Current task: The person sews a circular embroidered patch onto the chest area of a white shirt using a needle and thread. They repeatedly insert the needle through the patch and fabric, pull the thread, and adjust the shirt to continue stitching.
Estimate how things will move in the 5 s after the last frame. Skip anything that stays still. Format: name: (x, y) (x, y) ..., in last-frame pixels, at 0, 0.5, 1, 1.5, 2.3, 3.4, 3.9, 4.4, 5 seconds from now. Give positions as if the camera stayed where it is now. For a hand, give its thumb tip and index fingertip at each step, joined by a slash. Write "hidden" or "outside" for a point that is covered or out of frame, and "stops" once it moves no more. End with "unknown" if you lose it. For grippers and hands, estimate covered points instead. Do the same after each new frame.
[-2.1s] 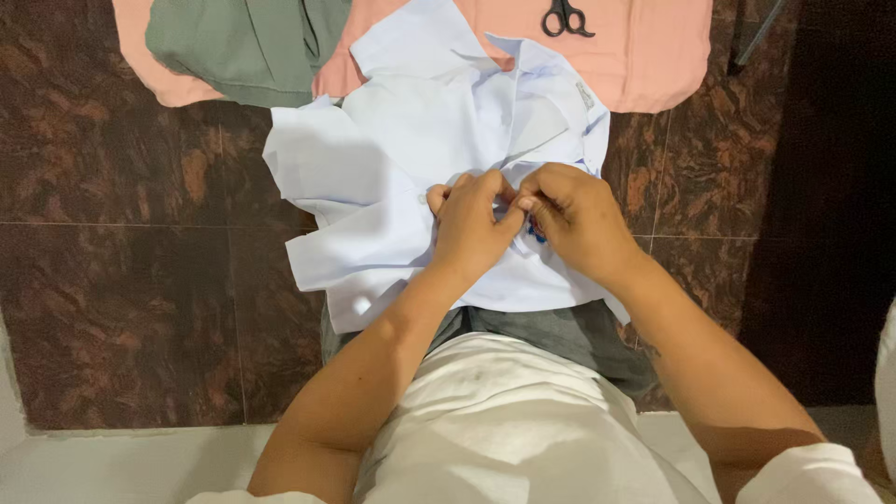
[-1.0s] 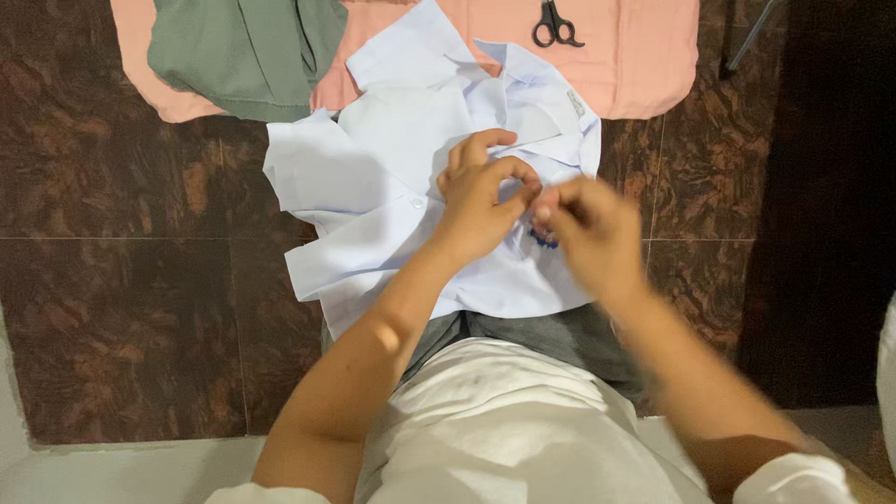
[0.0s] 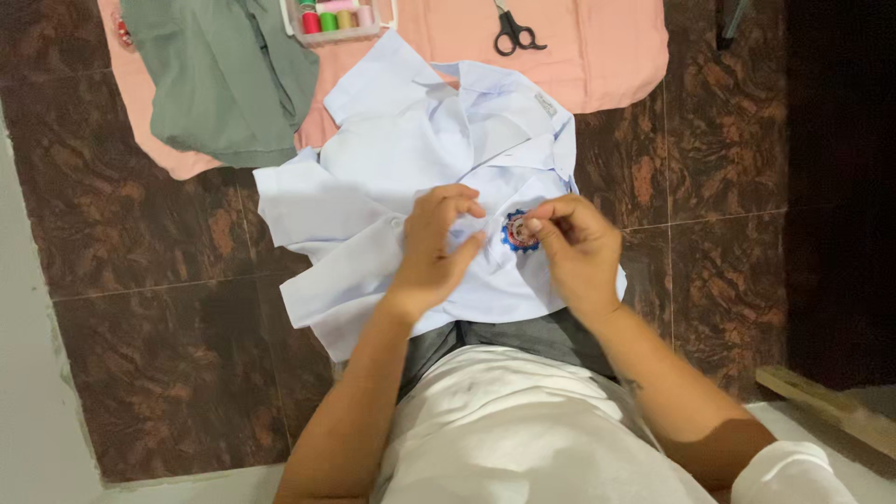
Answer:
white collared shirt: (440, 203) (423, 211) (421, 215) (423, 210) (424, 208) stops
sewing needle with thread: (522, 221) (481, 208) (453, 202) (439, 205) (543, 185) (510, 237) stops
left hand: (483, 240)/(476, 218) (496, 245)/(486, 207) (497, 245)/(494, 220) (502, 247)/(505, 218) (491, 219)/(489, 217) (484, 224)/(467, 228) (484, 221)/(466, 227) (486, 221)/(466, 225) (490, 216)/(474, 219)
right hand: (531, 221)/(534, 217) (492, 210)/(492, 205) (465, 212)/(470, 209) (453, 211)/(456, 211) (550, 198)/(546, 177) (521, 250)/(522, 245) (518, 249)/(518, 243) (517, 250)/(517, 244) (516, 242)/(512, 239)

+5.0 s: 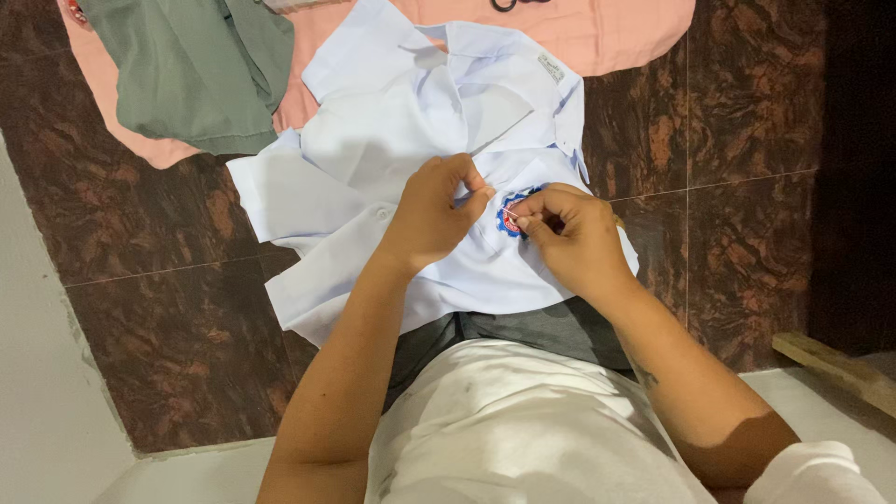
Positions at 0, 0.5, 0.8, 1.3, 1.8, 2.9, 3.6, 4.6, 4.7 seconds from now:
sewing needle with thread: (511, 217) (513, 214) (512, 213) (514, 212) (511, 210) (498, 203) (489, 204) (499, 187) (497, 189)
left hand: (490, 192)/(473, 195) (492, 193)/(477, 197) (493, 194)/(479, 197) (499, 194)/(481, 196) (504, 201)/(489, 203) (498, 191)/(486, 193) (506, 213)/(492, 151) (503, 210)/(498, 158) (502, 205)/(499, 158)
right hand: (520, 219)/(516, 216) (525, 221)/(521, 219) (526, 221)/(522, 220) (526, 221)/(521, 218) (520, 218)/(518, 216) (504, 216)/(504, 201) (502, 205)/(501, 200) (509, 188)/(509, 186) (509, 192)/(511, 190)

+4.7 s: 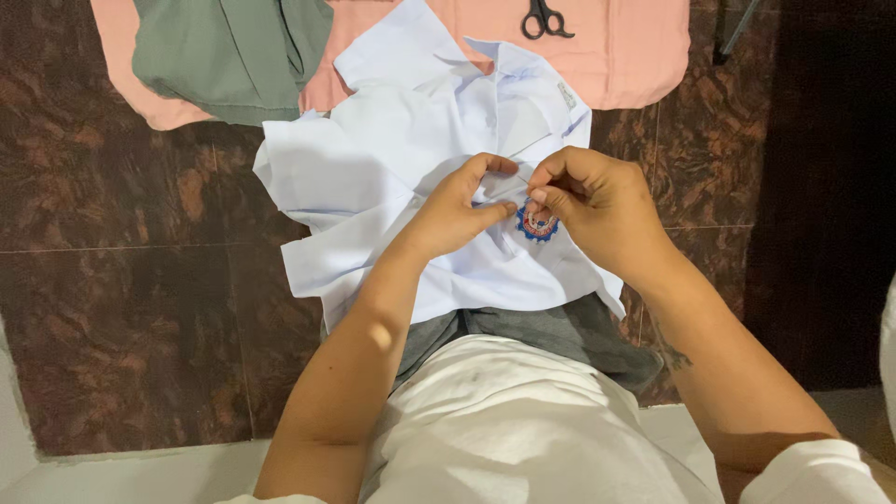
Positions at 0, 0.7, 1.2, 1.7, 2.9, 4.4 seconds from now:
sewing needle with thread: (524, 188) (514, 177) (538, 135) (543, 110) (548, 223) (531, 214)
left hand: (512, 211)/(512, 170) (519, 202)/(517, 169) (517, 204)/(526, 195) (522, 216)/(525, 197) (516, 202)/(497, 147) (519, 198)/(504, 143)
right hand: (533, 192)/(536, 190) (525, 187)/(529, 187) (547, 153)/(551, 147) (547, 127)/(554, 123) (555, 230)/(561, 225) (547, 229)/(539, 216)

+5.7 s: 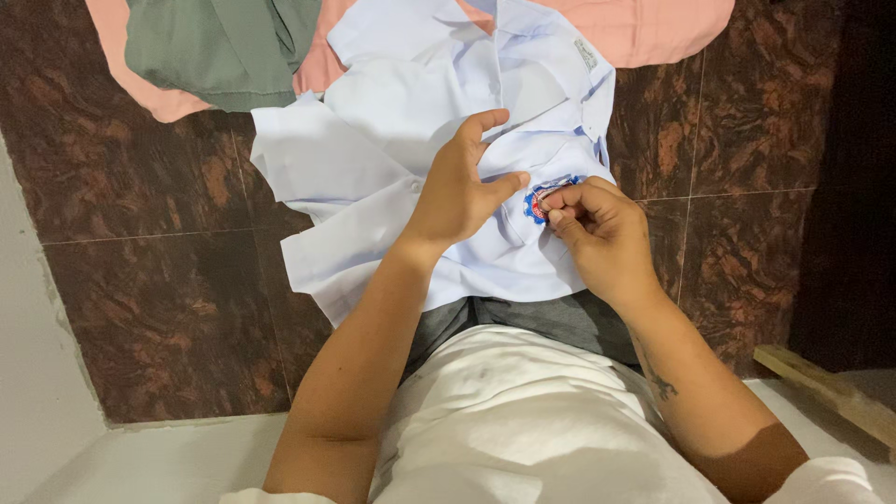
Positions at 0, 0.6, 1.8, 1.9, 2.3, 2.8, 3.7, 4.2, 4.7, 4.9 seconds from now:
sewing needle with thread: (539, 200) (539, 200) (575, 162) (567, 162) (564, 189) (576, 189) (524, 161) (531, 146) (504, 114) (490, 96)
left hand: (524, 179)/(503, 116) (527, 181)/(509, 118) (527, 204)/(517, 122) (528, 211)/(517, 124) (530, 203)/(512, 119) (529, 211)/(515, 113) (526, 208)/(504, 95) (529, 209)/(507, 96) (530, 212)/(514, 109) (532, 208)/(515, 113)
right hand: (550, 216)/(546, 207) (552, 214)/(546, 207) (587, 172)/(584, 155) (576, 172)/(574, 155) (575, 196)/(581, 193) (589, 209)/(582, 193) (530, 169)/(533, 169) (542, 151)/(544, 159) (517, 127)/(519, 133) (503, 104)/(505, 115)

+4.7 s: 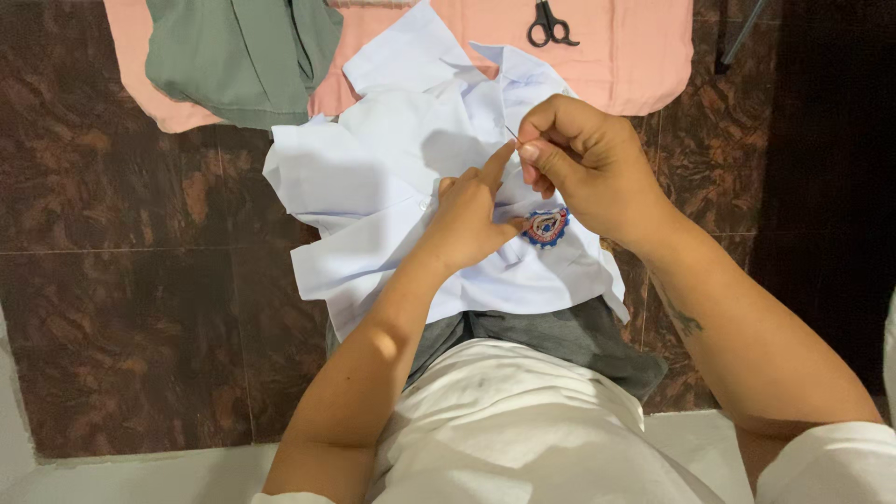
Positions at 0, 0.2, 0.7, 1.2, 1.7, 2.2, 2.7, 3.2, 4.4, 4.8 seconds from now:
white collared shirt: (445, 185) (448, 186) (444, 188) (445, 186) (466, 190) (463, 186) stops
sewing needle with thread: (512, 134) (504, 117) (461, 135) (489, 127) (614, 122) (532, 215) (534, 220) (535, 220) (533, 213) (534, 210)
left hand: (521, 231)/(509, 143) (523, 229)/(509, 146) (530, 231)/(512, 187) (539, 221)/(517, 173) (522, 207)/(508, 139) (519, 208)/(503, 154) (520, 206)/(502, 146) (520, 204)/(502, 143) (527, 210)/(521, 141) (529, 202)/(525, 142)
right hand: (523, 145)/(524, 151) (514, 124)/(516, 133) (470, 141)/(473, 146) (503, 134)/(505, 143) (617, 128)/(618, 133) (542, 228)/(535, 225) (547, 230)/(539, 226) (547, 229)/(540, 224) (540, 217)/(541, 217) (538, 214)/(538, 214)

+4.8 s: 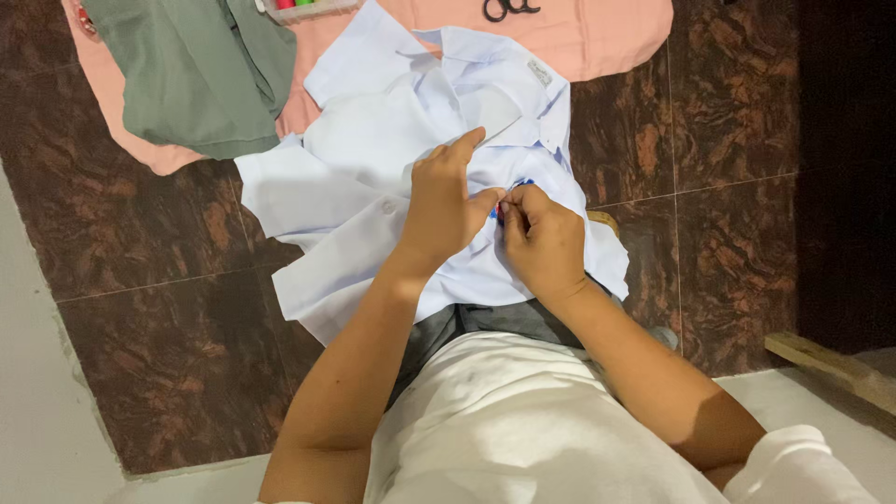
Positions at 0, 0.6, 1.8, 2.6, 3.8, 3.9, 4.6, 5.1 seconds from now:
sewing needle with thread: (503, 200) (506, 205) (505, 203) (504, 199) (507, 205) (507, 205) (507, 203) (544, 184)
left hand: (497, 192)/(480, 128) (494, 189)/(472, 133) (496, 192)/(464, 127) (498, 184)/(463, 113) (497, 186)/(471, 125) (498, 188)/(472, 127) (505, 195)/(487, 141) (497, 188)/(474, 133)
right hand: (507, 203)/(507, 204) (516, 209)/(511, 212) (512, 207)/(509, 209) (508, 203)/(508, 208) (516, 208)/(510, 212) (516, 208)/(510, 212) (509, 206)/(524, 201) (554, 193)/(549, 181)

